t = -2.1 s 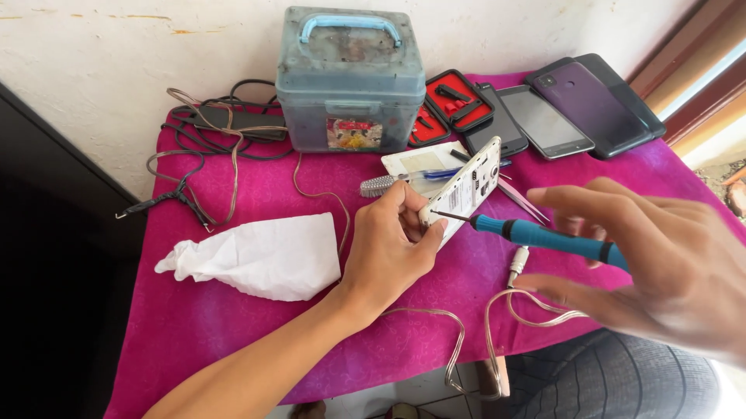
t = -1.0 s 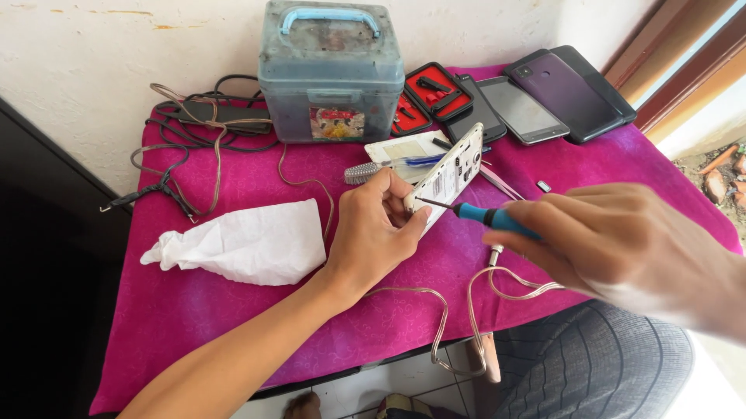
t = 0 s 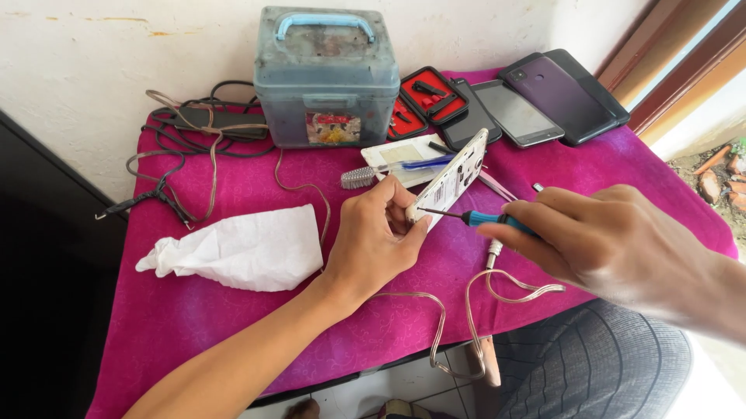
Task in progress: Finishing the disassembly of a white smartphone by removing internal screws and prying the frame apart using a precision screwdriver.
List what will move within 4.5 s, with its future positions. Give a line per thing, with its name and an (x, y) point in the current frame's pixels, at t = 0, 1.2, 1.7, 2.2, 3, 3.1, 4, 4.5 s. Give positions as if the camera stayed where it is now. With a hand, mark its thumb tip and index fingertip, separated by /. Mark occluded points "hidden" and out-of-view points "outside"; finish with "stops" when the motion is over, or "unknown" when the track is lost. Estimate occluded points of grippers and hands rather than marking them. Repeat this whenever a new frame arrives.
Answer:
blue precision screwdriver: (502, 222) (498, 233) (501, 239) (509, 243) (496, 247) (501, 251) stops
left hand: (430, 221)/(409, 217) (433, 224)/(412, 221) (432, 228)/(411, 225) (433, 227)/(412, 225) (432, 227)/(411, 226) (430, 228)/(413, 226) stops
right hand: (494, 248)/(515, 230) (486, 259)/(492, 227) (494, 261)/(499, 232) (490, 264)/(501, 240) (491, 268)/(491, 244) (494, 267)/(491, 243) (506, 258)/(500, 250) (493, 277)/(491, 238)

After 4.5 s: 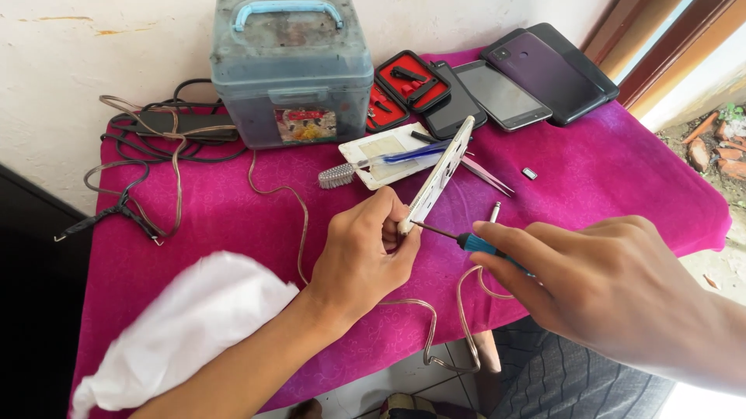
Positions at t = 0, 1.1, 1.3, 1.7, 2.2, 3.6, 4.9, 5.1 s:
white smartphone body: (438, 176) (419, 178) (411, 102) (367, 97) (345, 105) (344, 147) (380, 166) (381, 167)
blue precision screwdriver: (492, 248) (601, 185) (559, 223) (447, 215) stops
white phone back cover: (385, 152) (385, 152) (385, 152) (385, 152) (385, 152) (398, 138) (380, 166) (381, 167)
left hand: (416, 227)/(399, 230) (399, 200)/(393, 176) (372, 158)/(362, 144) (369, 175)/(356, 122) (358, 170)/(340, 124) (372, 183)/(352, 121) (373, 164)/(372, 132) (393, 183)/(375, 139)
right hand: (480, 278)/(476, 235) (580, 203)/(582, 188) (550, 246)/(538, 220) (450, 224)/(433, 210) (432, 168)/(425, 157) (442, 166)/(439, 161) (417, 203)/(426, 190) (415, 203)/(416, 181)

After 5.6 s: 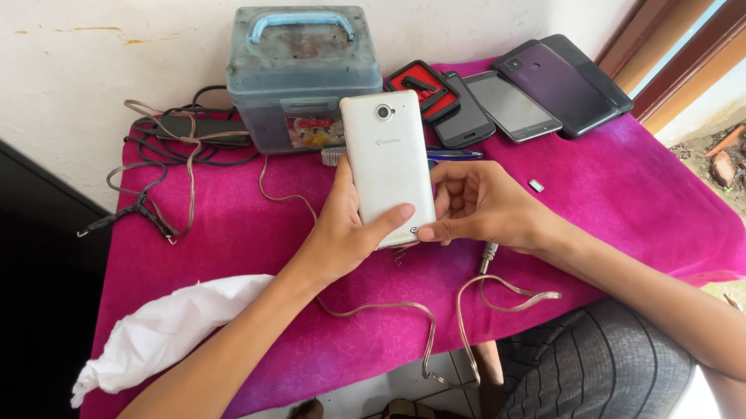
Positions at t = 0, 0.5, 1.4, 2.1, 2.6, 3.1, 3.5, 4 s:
white smartphone body: (388, 169) (400, 179) (418, 196) (440, 217) (436, 217) (433, 216) (434, 222) (439, 219)
white phone back cover: (388, 169) (399, 181) (417, 198) (439, 219) (436, 219) (434, 217) (435, 223) (442, 219)
left hand: (415, 213)/(383, 148) (425, 219)/(400, 162) (435, 234)/(423, 184) (421, 210)/(428, 212) (414, 203)/(420, 216) (398, 190)/(403, 210) (401, 191)/(395, 223) (403, 181)/(372, 235)
right hand: (420, 243)/(413, 195) (417, 250)/(414, 216) (452, 161)/(461, 172) (459, 140)/(452, 154) (436, 159)/(442, 185) (432, 173)/(439, 185) (430, 181)/(437, 187) (436, 169)/(446, 183)

